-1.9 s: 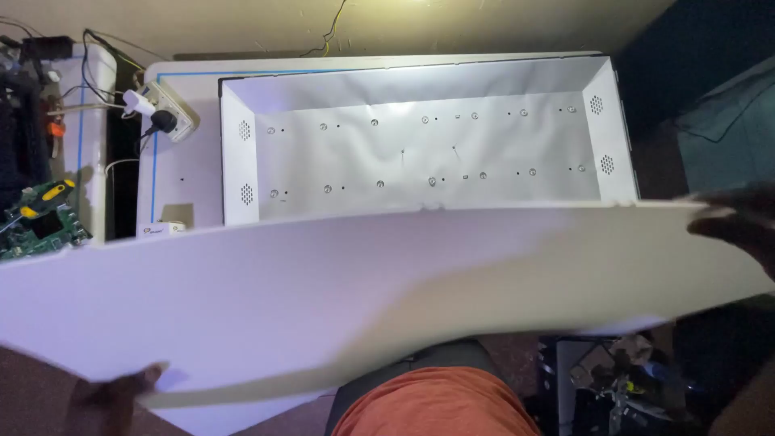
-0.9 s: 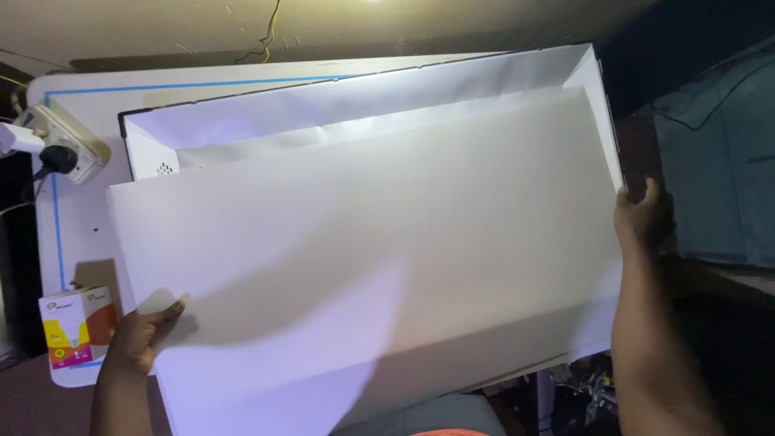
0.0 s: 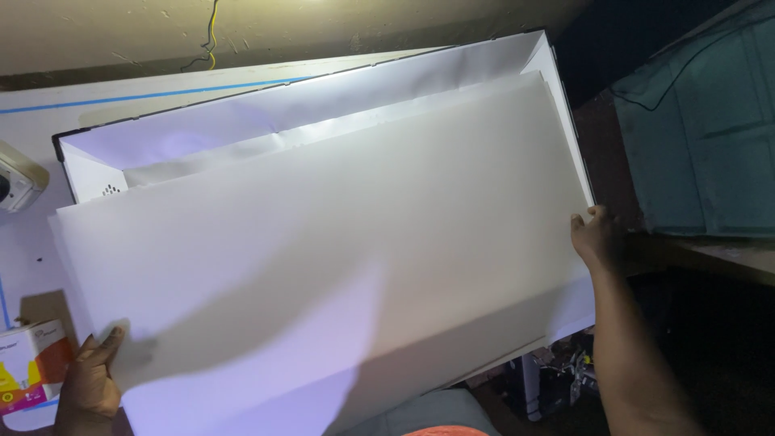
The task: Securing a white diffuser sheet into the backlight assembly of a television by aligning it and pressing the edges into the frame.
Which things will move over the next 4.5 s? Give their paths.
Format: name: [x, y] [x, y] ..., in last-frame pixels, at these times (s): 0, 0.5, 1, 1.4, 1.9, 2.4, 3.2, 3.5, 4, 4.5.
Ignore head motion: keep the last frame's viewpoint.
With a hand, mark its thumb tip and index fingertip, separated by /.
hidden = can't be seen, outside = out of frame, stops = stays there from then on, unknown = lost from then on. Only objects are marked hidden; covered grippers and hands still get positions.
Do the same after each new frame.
white diffuser sheet: [345, 264] [349, 264] [369, 263] [374, 255] [374, 255] [359, 284] [370, 281] [358, 277] [363, 278] [350, 277]
left hand: [119, 328]/[115, 316] [123, 328]/[120, 321] [134, 317]/[101, 335] [319, 170]/[321, 143] [342, 137]/[354, 127] [360, 157]/[372, 148] [311, 165]/[327, 152] [334, 158]/[344, 155] [332, 164]/[344, 152] [329, 168]/[339, 151]
right hand: [576, 216]/[588, 213] [607, 263]/[630, 260] [567, 319]/[560, 308] [564, 322]/[567, 307] [505, 342]/[500, 341] [511, 361]/[479, 362] [537, 343]/[525, 332] [533, 338]/[522, 332] [532, 342]/[523, 334] [621, 313]/[624, 317]

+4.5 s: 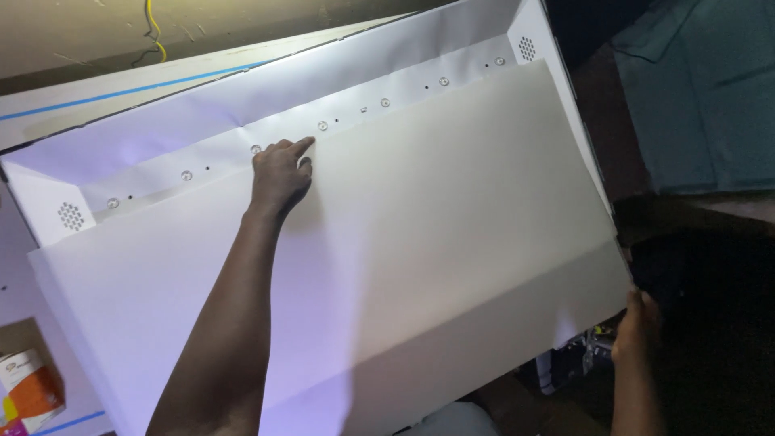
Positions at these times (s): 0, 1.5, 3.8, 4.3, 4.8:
white diffuser sheet: [339, 276] [334, 274] [374, 220] [374, 198] [367, 196]
left hand: [303, 161]/[314, 141] [311, 166]/[320, 139] [97, 385]/[81, 385] [114, 345]/[94, 345] [114, 341]/[98, 334]
right hand: [634, 290]/[637, 293] [604, 241]/[611, 232] unknown

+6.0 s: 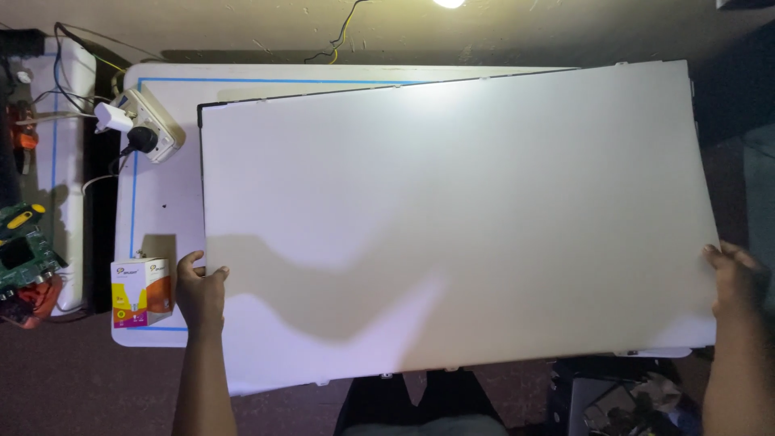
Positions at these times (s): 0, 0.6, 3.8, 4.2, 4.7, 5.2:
white diffuser sheet: [454, 224] [446, 225] [422, 225] [428, 222] [453, 214] [443, 222]
television backlight housing: [424, 84] [424, 84] [433, 227] [459, 246] [481, 272] hidden
right hand: [705, 243]/[714, 236] [704, 249]/[716, 246] [684, 328]/[704, 325] [665, 361]/[683, 348] [611, 362]/[623, 377] [475, 374]/[473, 363]

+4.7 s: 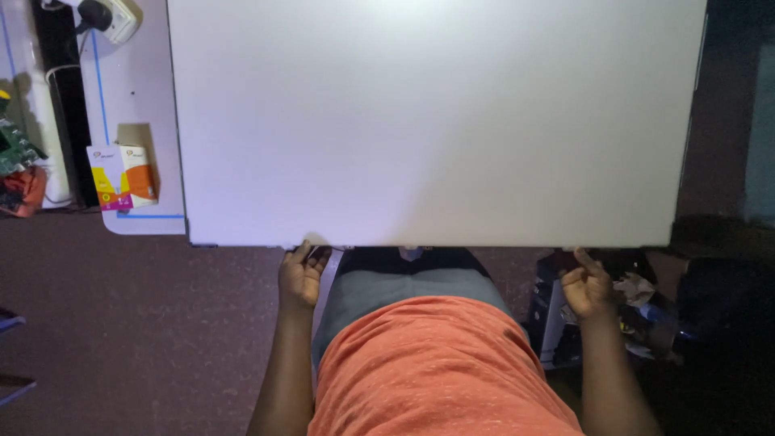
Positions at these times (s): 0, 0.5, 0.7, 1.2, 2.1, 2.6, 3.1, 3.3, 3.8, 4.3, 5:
white diffuser sheet: [430, 103] [418, 109] [412, 118] [409, 130] [417, 138] [410, 140] [410, 140] [408, 141] [404, 141] [404, 143] [357, 115]
left hand: [307, 240]/[304, 243] [337, 238]/[341, 237] [337, 236]/[342, 235] [348, 234]/[346, 231] [313, 240]/[315, 240] [288, 244]/[293, 241] stops
right hand: [579, 246]/[588, 258] [448, 255]/[447, 250] [409, 247]/[415, 250] [406, 243]/[412, 247] [410, 254]/[412, 238] [404, 254]/[399, 232] [408, 252]/[401, 234] [406, 250]/[402, 233] [408, 249]/[406, 236] [420, 247]/[415, 239] [427, 251]/[417, 237]

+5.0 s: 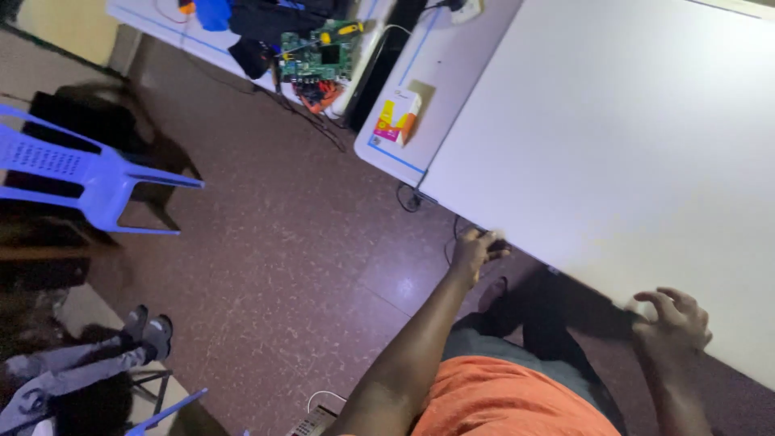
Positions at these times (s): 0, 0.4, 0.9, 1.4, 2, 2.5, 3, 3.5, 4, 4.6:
white diffuser sheet: [654, 157] [656, 163] [713, 185] [686, 164] [649, 155] [667, 156] [713, 186] [713, 192] [691, 201] [658, 195]
right hand: [640, 319]/[637, 299] [637, 319]/[637, 297] [637, 315]/[638, 299] [592, 293]/[588, 273] [556, 279]/[541, 265] [597, 289]/[577, 278] [607, 306]/[596, 275] [635, 322]/[634, 312] [524, 268]/[520, 256] [497, 235]/[498, 231]

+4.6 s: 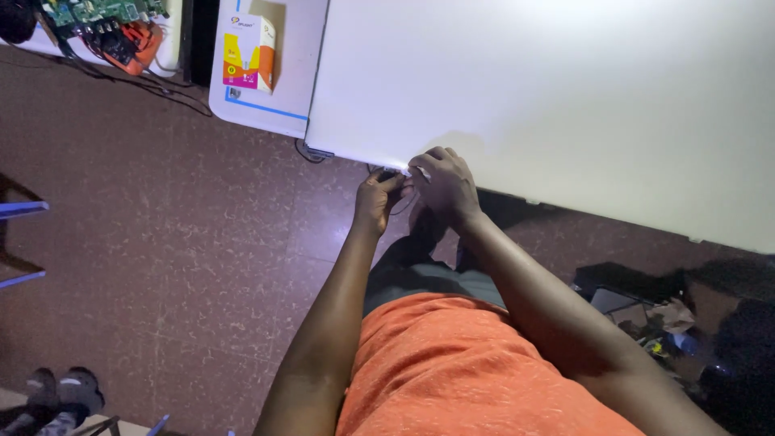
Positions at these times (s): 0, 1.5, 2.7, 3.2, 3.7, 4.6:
white diffuser sheet: [551, 85] [547, 78] [555, 86] [546, 65] [568, 85] [562, 95]
right hand: [409, 171]/[410, 166] [408, 172]/[407, 162] [427, 205]/[414, 175] [499, 210]/[492, 198] [580, 216]/[576, 217] [466, 200]/[463, 194]

